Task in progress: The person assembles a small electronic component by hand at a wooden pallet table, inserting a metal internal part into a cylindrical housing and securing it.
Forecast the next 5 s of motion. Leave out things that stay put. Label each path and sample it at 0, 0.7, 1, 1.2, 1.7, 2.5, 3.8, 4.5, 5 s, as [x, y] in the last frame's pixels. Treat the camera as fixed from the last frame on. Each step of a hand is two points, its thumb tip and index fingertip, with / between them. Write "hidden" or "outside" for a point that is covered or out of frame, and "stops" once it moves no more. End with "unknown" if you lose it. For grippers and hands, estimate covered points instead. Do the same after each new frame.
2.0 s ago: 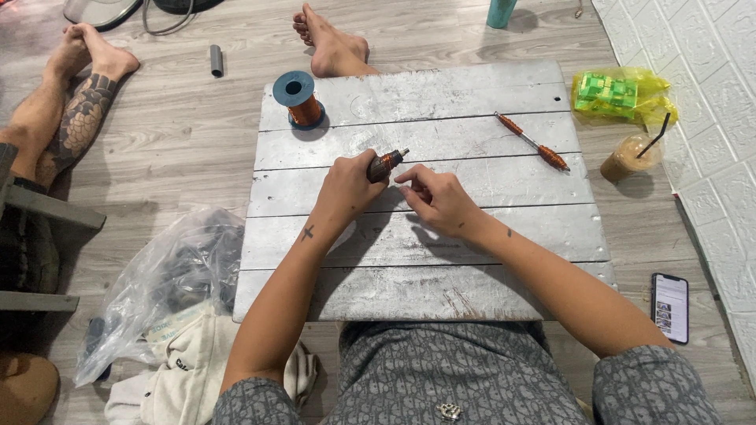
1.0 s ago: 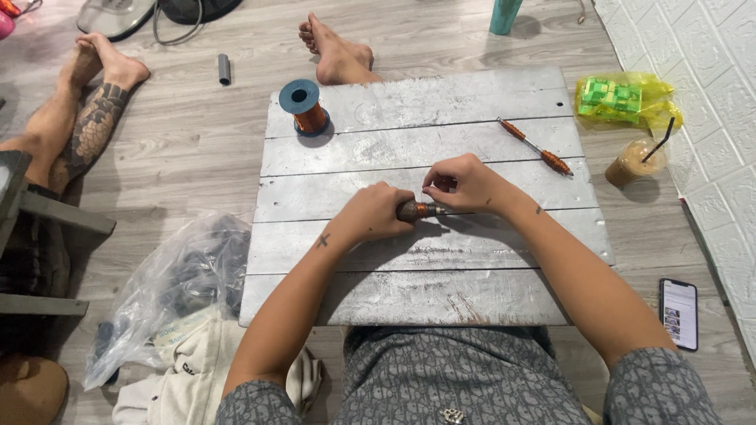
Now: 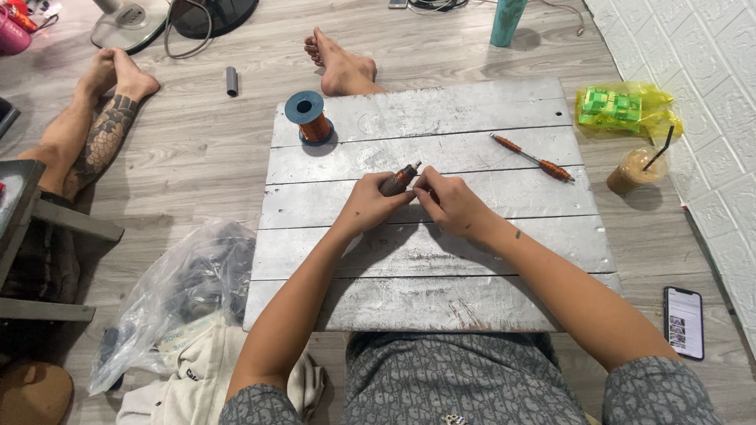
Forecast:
small motor armature with copper windings: [396, 183] [407, 208] [399, 196] [397, 191] [414, 197] [423, 196] [421, 191] [422, 191] [414, 176]
left hand: [413, 196]/[401, 196] [425, 213]/[408, 223] [417, 188]/[403, 211] [416, 184]/[405, 205] [427, 200]/[400, 201] [432, 201]/[410, 194] [435, 197]/[432, 184] [432, 194]/[418, 187] [425, 182]/[412, 168]
right hand: [417, 191]/[418, 190] [428, 190]/[429, 189] [424, 196]/[426, 193] [422, 197]/[425, 196] [388, 110]/[419, 39] [356, 105]/[405, 46] [440, 194]/[431, 179] [440, 196]/[428, 177] [430, 184]/[427, 174]

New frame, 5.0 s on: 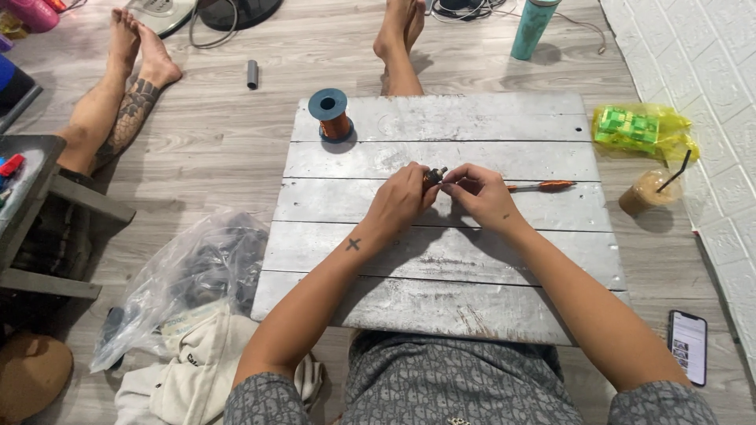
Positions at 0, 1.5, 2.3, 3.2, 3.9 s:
small motor armature with copper windings: [430, 179] [432, 193] [399, 170] stops
left hand: [441, 186]/[428, 172] [432, 199]/[440, 185] [404, 178]/[406, 164] [410, 171]/[406, 157] [409, 171]/[408, 156]
right hand: [445, 189]/[443, 178] [452, 199]/[452, 192] [457, 217]/[459, 190] [404, 221]/[417, 170] [400, 215]/[434, 158]

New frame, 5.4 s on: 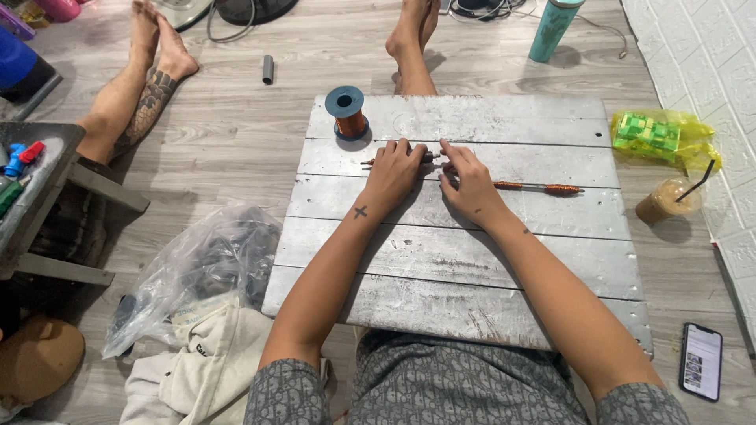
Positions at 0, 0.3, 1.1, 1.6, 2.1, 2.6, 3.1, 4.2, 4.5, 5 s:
small motor armature with copper windings: [416, 158] [413, 158] [422, 151] [416, 161] [421, 165] [425, 174] [428, 159] [427, 165] [431, 170] [428, 176]
left hand: [427, 163]/[423, 150] [422, 166]/[422, 149] [431, 159]/[428, 145] [420, 145]/[434, 148] [433, 183]/[436, 145] [435, 195]/[436, 147] [433, 172]/[428, 152] [434, 183]/[433, 164] [428, 176]/[438, 167] [427, 168]/[430, 190]
right hand: [442, 176]/[439, 137] [443, 163]/[441, 157] [442, 172]/[462, 120] [434, 160]/[431, 158] [445, 166]/[447, 153] [443, 173]/[435, 165] [448, 167]/[447, 155] [436, 167]/[434, 148] [441, 167]/[441, 156] [440, 175]/[435, 158]

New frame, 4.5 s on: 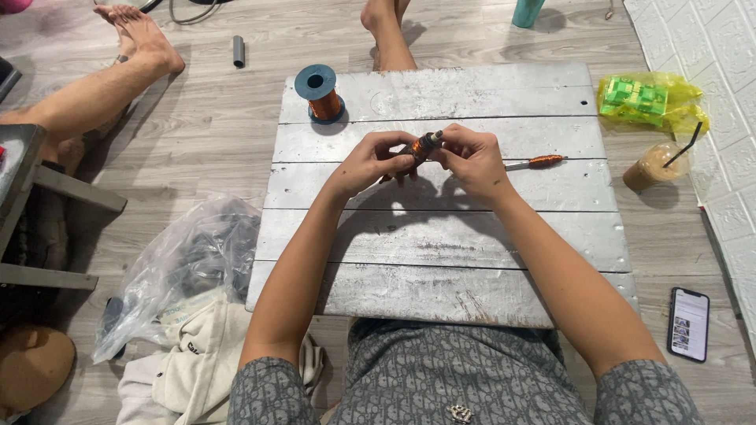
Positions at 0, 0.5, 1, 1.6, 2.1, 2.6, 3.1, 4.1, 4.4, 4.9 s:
small motor armature with copper windings: [416, 153] [414, 161] [415, 147] [425, 185] [405, 148] [376, 131] [311, 95] [262, 111] [397, 141] [432, 163]
metal rod wound with copper wire: [517, 165] [517, 165] [517, 165] [517, 165] [517, 165] [471, 157] [522, 136] [547, 143] [566, 126] [566, 126]
left hand: [413, 161]/[423, 150] [411, 153]/[416, 176] [434, 157]/[429, 153] [435, 194]/[419, 193] [422, 146]/[409, 166] [392, 129]/[384, 150] [318, 89]/[326, 109] [266, 104]/[277, 125] [418, 150]/[411, 142] [454, 165]/[445, 172]
right hand: [426, 150]/[426, 138] [426, 159]/[420, 141] [423, 148]/[422, 133] [438, 160]/[437, 161] [430, 159]/[427, 158] [467, 159]/[463, 156] [518, 135]/[513, 135] [548, 149]/[543, 148] [483, 152]/[482, 118] [467, 176]/[464, 178]

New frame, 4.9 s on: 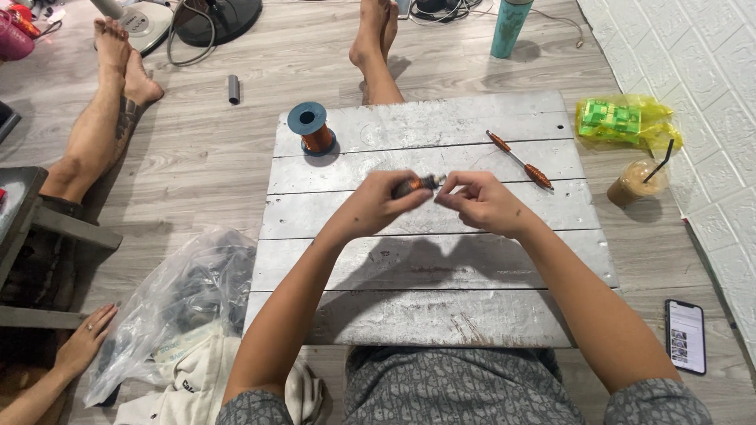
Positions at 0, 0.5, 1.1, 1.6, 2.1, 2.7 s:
small motor armature with copper windings: [409, 188] [417, 203] [424, 205] [379, 160] [409, 212] [415, 189]
left hand: [429, 189]/[422, 196] [430, 211]/[408, 212] [437, 214]/[423, 197] [379, 152]/[391, 164] [419, 210]/[418, 227] [422, 185]/[418, 204]
right hand: [443, 198]/[440, 201] [444, 194]/[449, 189] [423, 177]/[422, 182] [420, 169]/[413, 172] [433, 203]/[433, 203] [432, 197]/[426, 196]

